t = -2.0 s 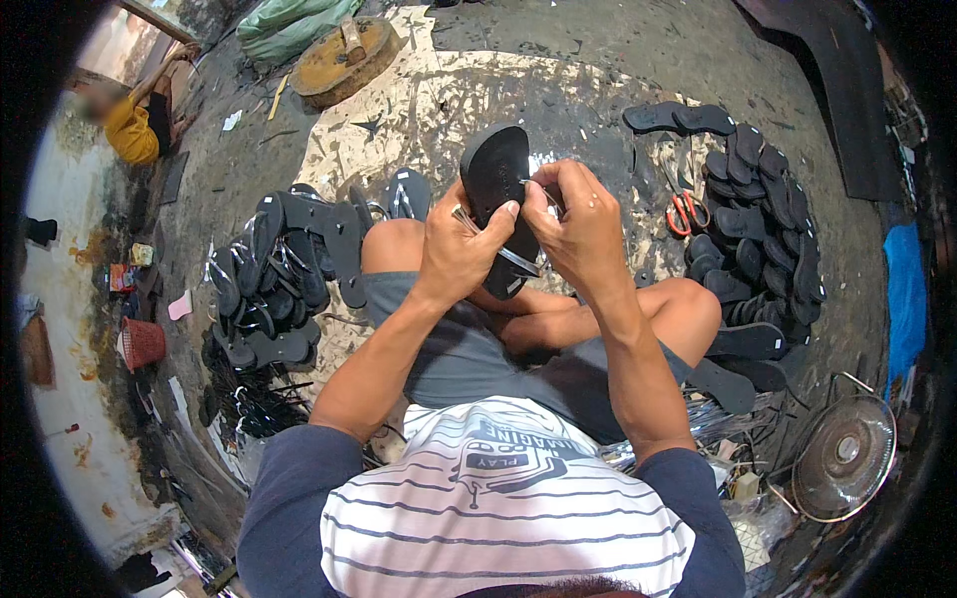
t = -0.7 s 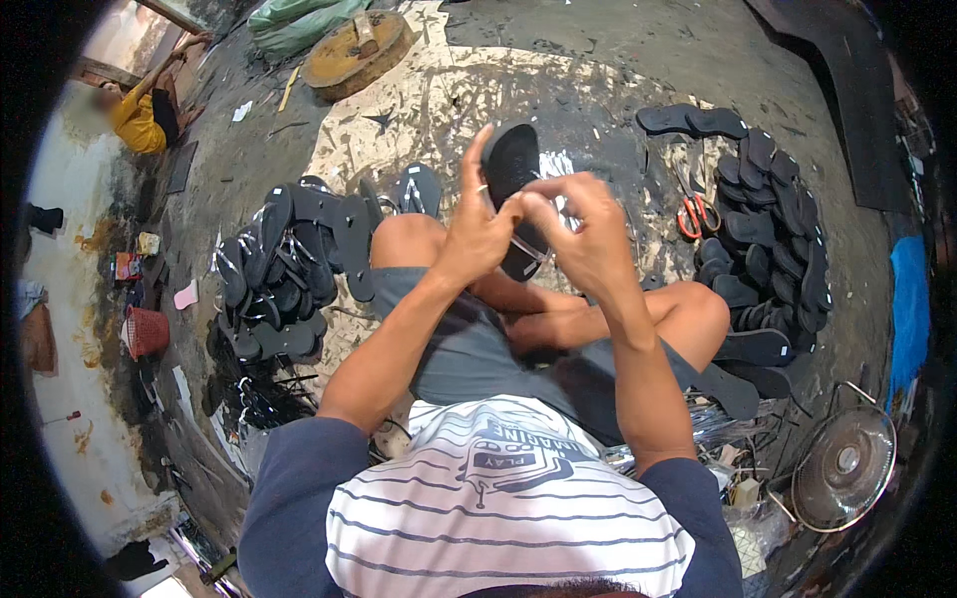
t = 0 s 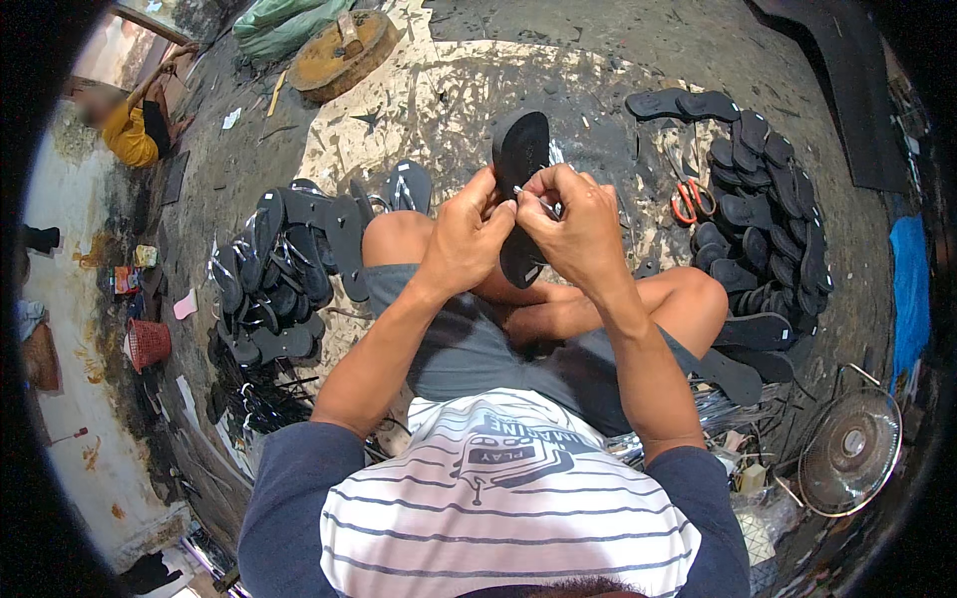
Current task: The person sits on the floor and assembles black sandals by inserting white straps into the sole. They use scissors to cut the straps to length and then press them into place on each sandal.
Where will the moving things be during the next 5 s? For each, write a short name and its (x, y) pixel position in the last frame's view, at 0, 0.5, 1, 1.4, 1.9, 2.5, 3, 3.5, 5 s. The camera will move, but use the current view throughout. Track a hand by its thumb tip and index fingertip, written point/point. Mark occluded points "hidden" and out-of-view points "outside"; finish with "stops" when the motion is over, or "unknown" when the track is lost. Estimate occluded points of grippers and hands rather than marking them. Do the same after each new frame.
black sandal with strap: (520, 191) (525, 181) (527, 176) (504, 170) (472, 196) (277, 245) (340, 258) stops
black sandal sole: hidden hidden hidden hidden hidden hidden (763, 233) (450, 170) (434, 356)
left hand: (515, 206)/(519, 166) (514, 198)/(512, 158) (510, 191)/(509, 141) (494, 171)/(494, 148) (439, 204)/(435, 178) (269, 292)/(251, 279) (480, 217)/(469, 197) (420, 164)/(408, 147) (492, 180)/(500, 155)
right hand: (524, 200)/(537, 192) (522, 194)/(532, 188) (534, 193)/(542, 191) (545, 184)/(552, 161) (550, 256)/(539, 245) (720, 283)/(744, 261) (779, 235)/(793, 230) (572, 215)/(584, 194) (540, 190)/(544, 177)

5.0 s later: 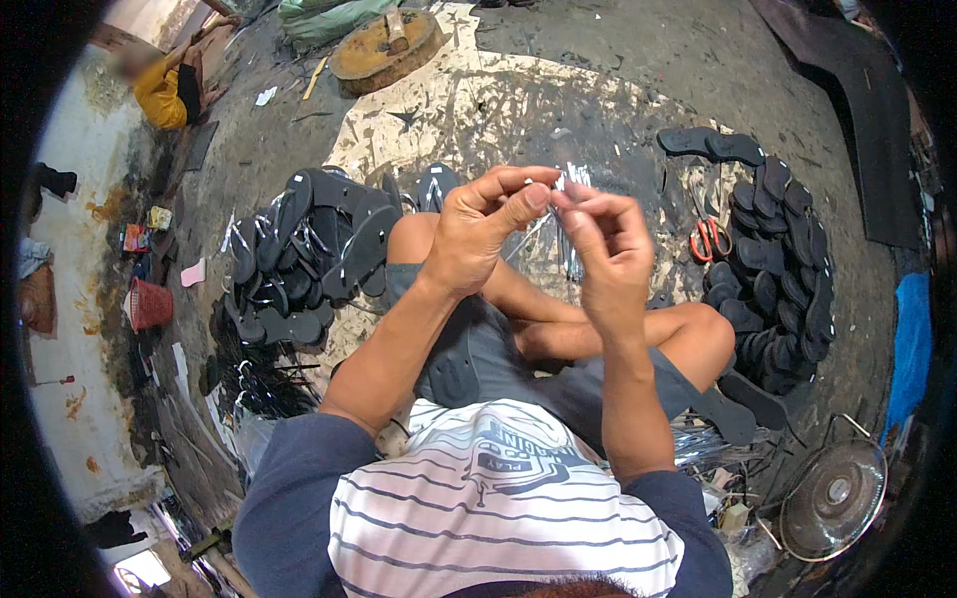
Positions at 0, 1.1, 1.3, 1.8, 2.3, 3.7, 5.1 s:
black sandal sole: (453, 359) (453, 359) (453, 359) (460, 317) (529, 235) (561, 217) (608, 201)
translucent white sandal strap: (558, 194) (551, 216) (615, 297) (612, 354) (535, 235) (571, 233) (635, 212)
left hand: (534, 194)/(543, 171) (545, 220)/(549, 187) (452, 231)/(445, 184) (448, 282)/(445, 265) (514, 243)/(516, 211) (536, 240)/(562, 181) (582, 212)/(585, 173)
right hand: (578, 210)/(583, 198) (562, 234)/(560, 217) (623, 295)/(622, 286) (635, 513)/(637, 490) (547, 250)/(558, 237) (562, 219)/(574, 210) (624, 202)/(601, 200)

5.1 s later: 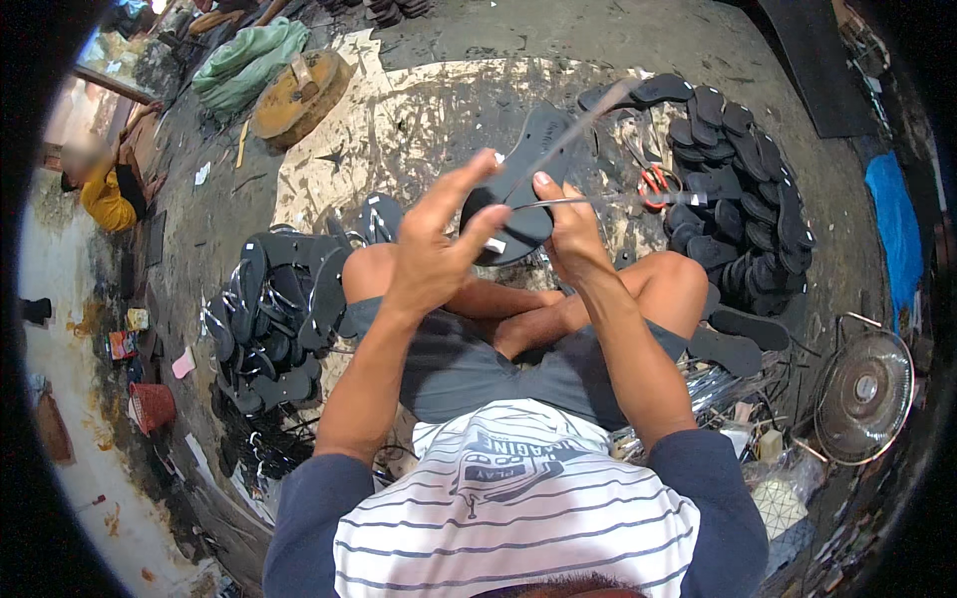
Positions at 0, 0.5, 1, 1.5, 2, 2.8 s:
black sandal sole: (522, 187) (528, 187) (412, 194) (440, 217) (439, 209) (469, 226)
translucent white sandal strap: (561, 187) (426, 223) (488, 213) (475, 261) (463, 263) (481, 237)
left hand: (500, 206)/(492, 167) (374, 196)/(393, 175) (390, 153)/(404, 143) (459, 211)/(458, 198) (465, 215)/(460, 202) (475, 236)/(477, 207)
right hand: (546, 181)/(525, 186) (550, 169)/(525, 171) (543, 215)/(559, 196) (490, 207)/(489, 194) (480, 205)/(486, 194) (483, 229)/(496, 223)

